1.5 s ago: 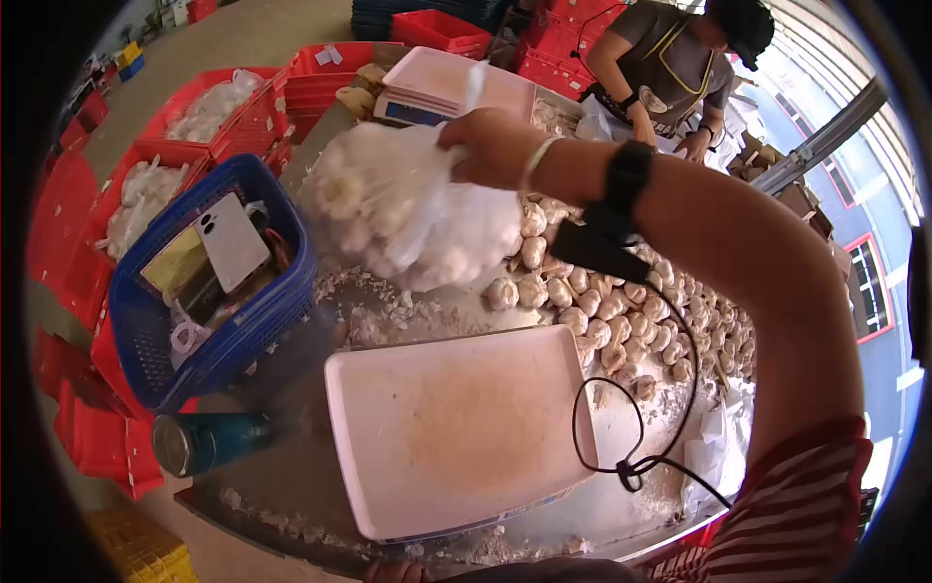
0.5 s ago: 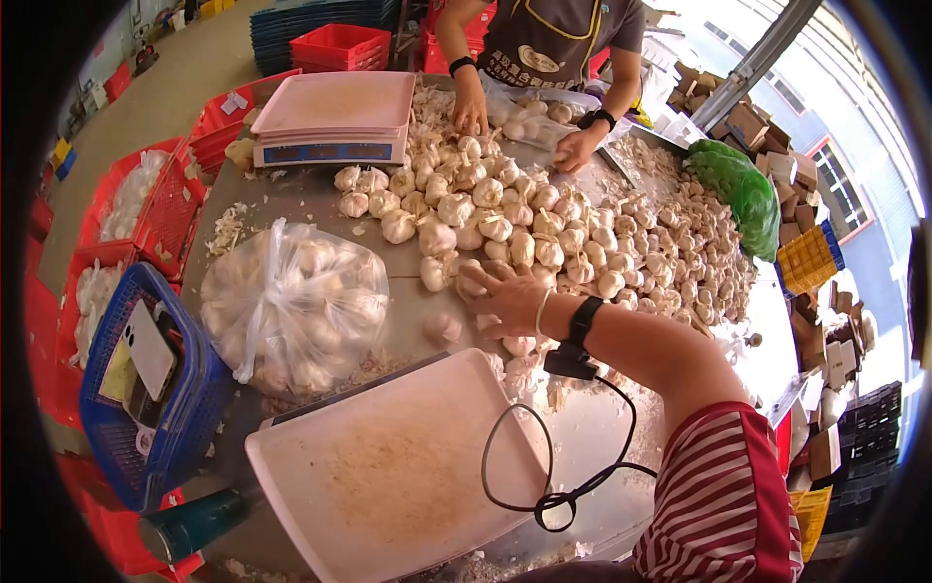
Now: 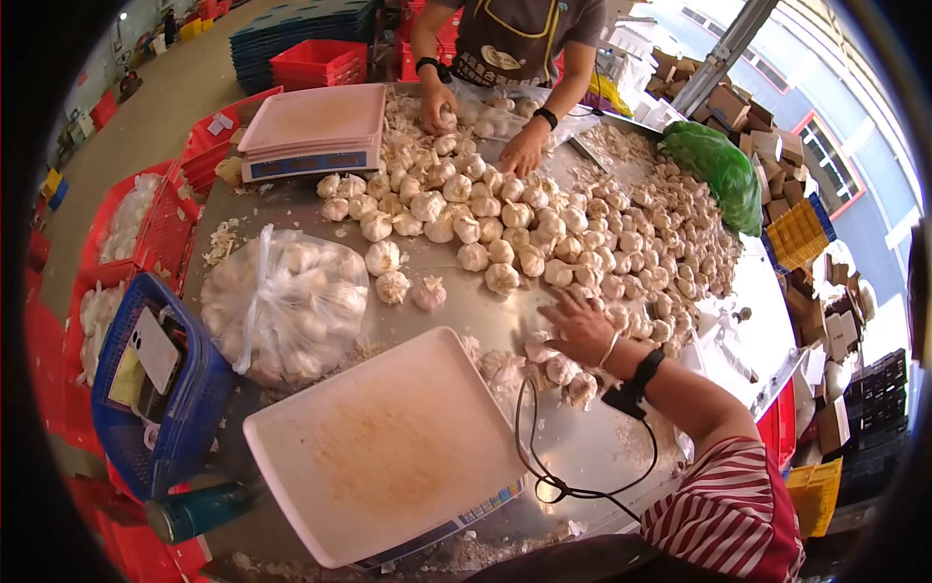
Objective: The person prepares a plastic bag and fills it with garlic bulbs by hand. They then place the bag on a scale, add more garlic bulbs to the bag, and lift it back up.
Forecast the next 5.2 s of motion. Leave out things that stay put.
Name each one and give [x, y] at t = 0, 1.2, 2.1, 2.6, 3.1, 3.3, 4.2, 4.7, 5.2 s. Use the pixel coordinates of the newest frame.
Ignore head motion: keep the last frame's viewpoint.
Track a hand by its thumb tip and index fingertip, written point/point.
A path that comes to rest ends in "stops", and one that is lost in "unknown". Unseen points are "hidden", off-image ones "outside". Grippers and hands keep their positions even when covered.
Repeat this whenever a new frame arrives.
translucent plastic bag: hidden [773, 383] [734, 433] [743, 459] [754, 468] [729, 450] [701, 465] [696, 451] [700, 469]
left hand: [400, 582]/outside [757, 400]/[749, 397] [714, 457]/[699, 447] [680, 501]/[669, 492] [701, 475]/[691, 455] [678, 459]/[669, 449] [653, 469]/[648, 459] [678, 481]/[668, 477] [603, 513]/[602, 521]
right hand: [542, 365]/[536, 324] [756, 402]/[753, 396] [752, 399]/[740, 377] [723, 438]/[723, 434] [725, 488]/[720, 484] [719, 455]/[715, 445] [684, 477]/[677, 476] [655, 492]/[654, 473] [717, 432]/[720, 431]

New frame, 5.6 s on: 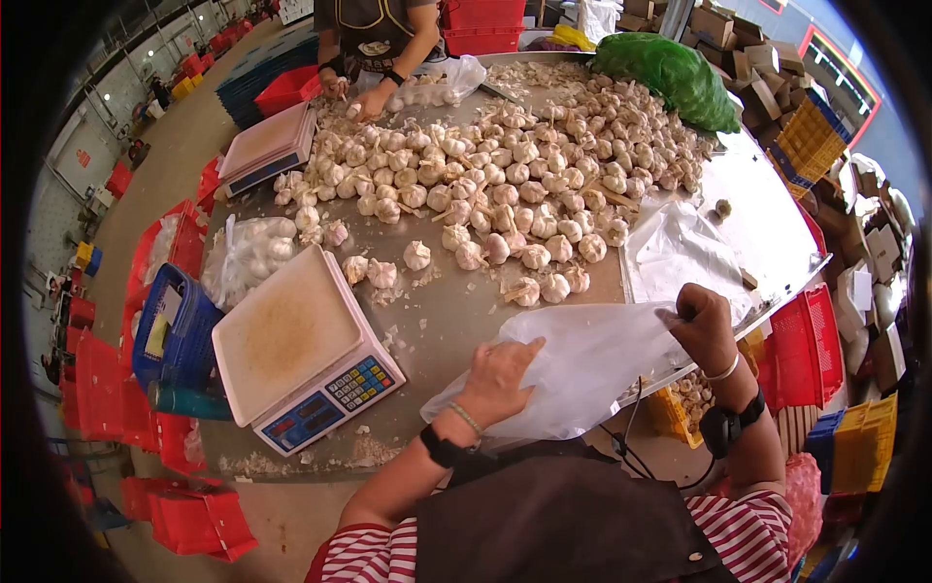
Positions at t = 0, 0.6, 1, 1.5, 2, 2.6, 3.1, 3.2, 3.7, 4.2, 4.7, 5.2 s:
translucent plastic bag: [568, 367] [507, 366] [527, 379] [522, 347] stops
garlic bulb: [524, 291] [524, 291] [524, 291] [524, 291] [524, 291] [504, 276] [510, 347] stops
garlic bulb: [555, 287] [555, 287] [555, 287] [555, 287] [555, 287] [564, 270] [552, 333] [541, 337] stops
garlic bulb: [577, 280] [577, 280] [577, 280] [577, 280] [577, 280] [577, 280] [577, 280] [574, 278] [590, 279] [577, 301] [565, 323] [565, 323]
pinkish garlic bulb: [495, 249] [495, 249] [495, 249] [495, 249] [495, 249] [495, 249] [495, 249] [495, 249] [498, 249] [463, 341] [487, 351] [486, 353]
large garlic bulb with stem: hidden hidden hidden hidden hidden hidden hidden hidden hidden hidden [451, 174] [504, 218]
left hand: [528, 378]/[531, 348] [401, 338]/[413, 338] [426, 345]/[434, 341] [540, 345]/[539, 312] [535, 314]/[524, 299] [498, 263]/[504, 258] [522, 351]/[514, 325] [519, 317]/[510, 294] [506, 252]/[492, 233] [476, 334]/[466, 317] [500, 348]/[493, 325] [495, 259]/[483, 240]
right hand: [665, 315]/[686, 319] [617, 415]/[625, 389] [597, 388]/[592, 361] [544, 339]/[535, 306] [572, 274]/[569, 262] [569, 253]/[555, 247] [570, 312]/[556, 284] [577, 272]/[572, 255] [586, 250]/[576, 252] [549, 332]/[520, 309] [457, 178]/[458, 169] [515, 222]/[505, 199]

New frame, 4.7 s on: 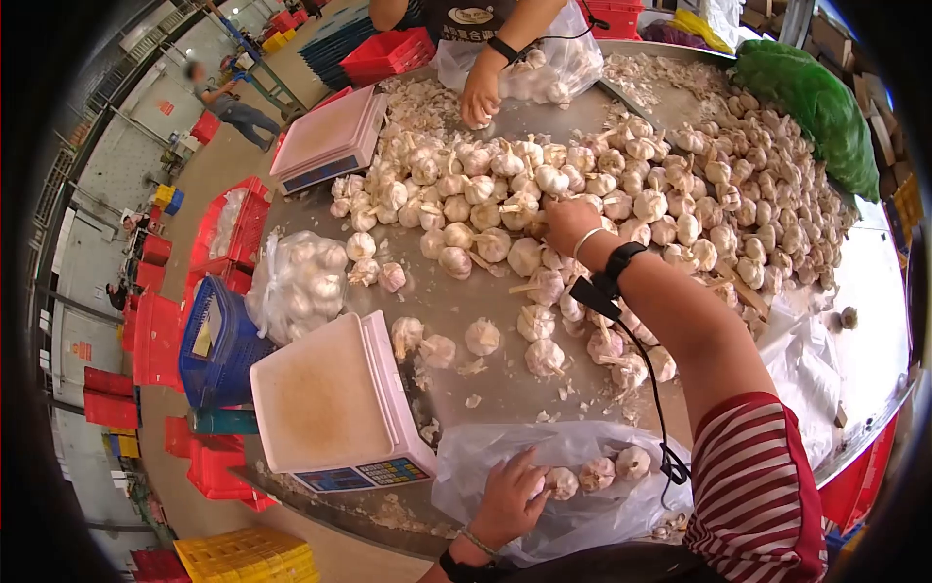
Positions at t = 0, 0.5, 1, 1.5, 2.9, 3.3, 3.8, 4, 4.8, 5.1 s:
large garlic bulb with stem: [545, 226] [588, 405] [653, 573] [721, 551] hidden hidden hidden hidden hidden hidden
long-stemmed garlic bulb: [627, 370] [627, 370] [627, 370] [627, 370] [573, 532] [528, 551] [499, 548] [508, 533] [556, 521] [642, 537]
garlic bulb: [699, 366] [699, 366] [699, 366] [699, 366] [641, 496] [607, 525] [596, 503] stops
left hand: [545, 493]/[546, 468] [554, 469]/[551, 423] [636, 582]/[660, 543] [676, 573]/[692, 539] [560, 523]/[588, 503] [491, 539]/[537, 533] [464, 509]/[507, 539] [477, 496]/[514, 523] [540, 512]/[565, 510] [639, 543]/[647, 518]
right hand: [552, 234]/[555, 218] [603, 413]/[600, 375] outside/[672, 563] [739, 555]/[737, 535] [684, 459]/[630, 482] [633, 514]/[597, 518] [589, 524]/[604, 491] [566, 555]/[590, 504] [565, 545]/[593, 490] [658, 544]/[648, 510]

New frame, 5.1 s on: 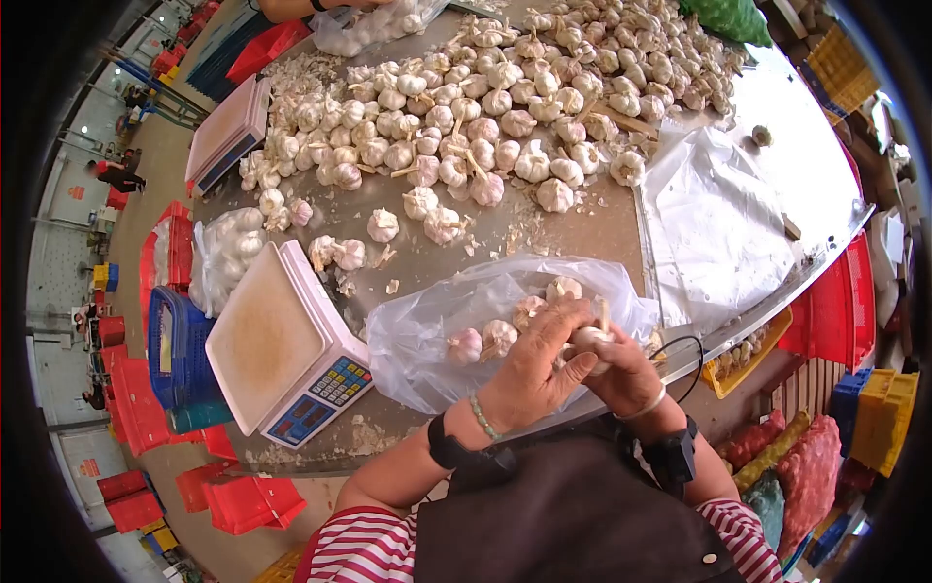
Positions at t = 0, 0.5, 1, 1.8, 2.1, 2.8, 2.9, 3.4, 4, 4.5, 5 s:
garlic bulb: [443, 224] [454, 228] [463, 321] [519, 385] [516, 393] stops
garlic bulb: [555, 195] [555, 195] [548, 196] [550, 309] [491, 303] stops
garlic bulb with stem: [628, 168] [628, 168] [628, 168] [628, 168] [628, 168] [616, 175] [581, 220] [524, 335] [516, 357] [453, 323] [457, 321]
garlic bulb with stem: [568, 171] [568, 171] [568, 171] [568, 171] [568, 171] [568, 171] [568, 171] [568, 171] [631, 246] [503, 339] [525, 369]
left hand: [578, 340]/[577, 312] [467, 230]/[457, 213] [430, 283]/[466, 286] [521, 381]/[511, 369] [491, 369]/[485, 357] [492, 289]/[516, 294] [502, 267]/[536, 271] [506, 301]/[530, 311] [487, 313]/[516, 333] [499, 349]/[464, 307] [459, 356]/[464, 332]
right hand: [609, 344]/[584, 316] [799, 302]/[783, 288] [554, 212]/[536, 183] [553, 266]/[520, 299] [491, 324]/[482, 292] [606, 185]/[605, 164] [587, 220]/[575, 192] [595, 165]/[587, 137] [647, 186]/[616, 217] [535, 356]/[516, 315] [572, 168]/[577, 140]

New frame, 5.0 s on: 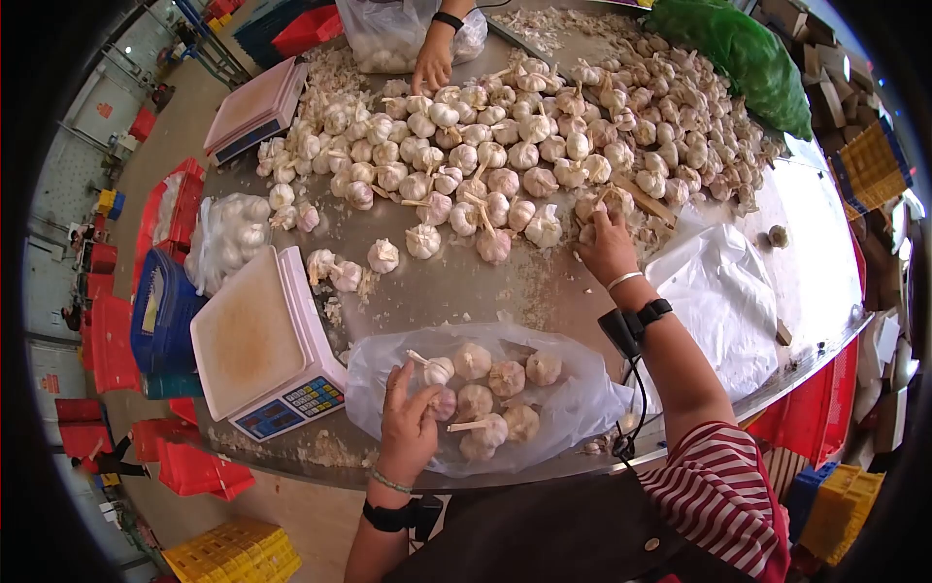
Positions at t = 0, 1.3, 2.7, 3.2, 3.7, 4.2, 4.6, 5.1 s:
garlic bulb: [593, 230] [470, 422] [469, 406] stops
long-stemmed garlic bulb: hidden [601, 302] [537, 395] stops
white garlic bulb: [543, 227] [543, 227] [543, 227] [544, 236] [461, 422] [474, 427] [446, 450] [457, 450]
pinkish garlic bulb: hidden [521, 216] [521, 216] [521, 216] [534, 226] [492, 382] [456, 402] [477, 404]
brownish garlic bulb: hidden hidden hidden [609, 195] [609, 195] [609, 195] [611, 189] [607, 290]
left hand: [430, 408]/[440, 387] [446, 379]/[472, 395] [476, 421]/[465, 394] [463, 405]/[453, 381] [447, 383]/[463, 397] [444, 368]/[488, 359] [416, 416]/[451, 378] [439, 410]/[465, 379]
right hand: [582, 244]/[594, 216] [649, 271]/[574, 267] [560, 350]/[545, 311] [532, 251]/[546, 223] [530, 241]/[534, 213] [525, 310]/[516, 274] [599, 214]/[602, 190] [653, 236]/[585, 243]

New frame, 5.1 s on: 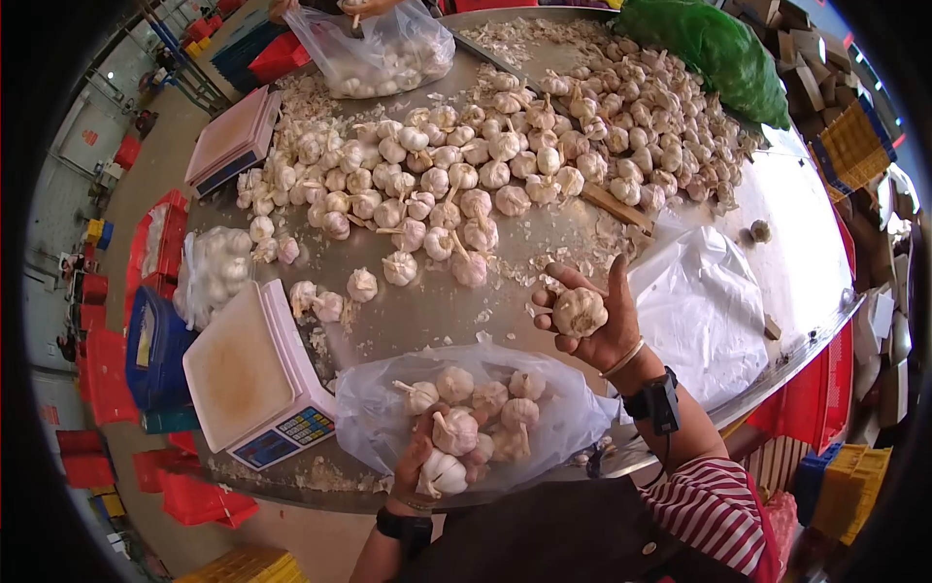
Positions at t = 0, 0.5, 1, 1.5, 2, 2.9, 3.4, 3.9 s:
white garlic bulb: [441, 474] [415, 476] [417, 436] [419, 430] hidden hidden hidden hidden
pinkish garlic bulb: [454, 431] [405, 442] [434, 438] [434, 438] [434, 438] hidden hidden hidden
brownish garlic bulb: [578, 310] [577, 407] [476, 424] [487, 423] stops
long-stemmed pinkish garlic bulb: [469, 267] [469, 267] [469, 267] [469, 267] [469, 267] [432, 332] [430, 392] [432, 407]
garlic bulb with stem: [481, 233] [481, 233] [481, 233] [481, 233] [481, 233] [481, 233] [456, 260] [439, 363]
left hand: [420, 437]/[444, 406] [396, 429]/[409, 413] [430, 435]/[410, 413] [430, 443]/[408, 416] [455, 440]/[447, 408] [387, 366]/[416, 358] [410, 357]/[436, 346] [414, 359]/[430, 337]
right hand: [623, 252]/[554, 265] [593, 363]/[567, 396] [482, 443]/[465, 403] [502, 431]/[492, 377] [507, 427]/[483, 396] [437, 345]/[431, 294] [451, 279]/[447, 249] [438, 259]/[430, 223]

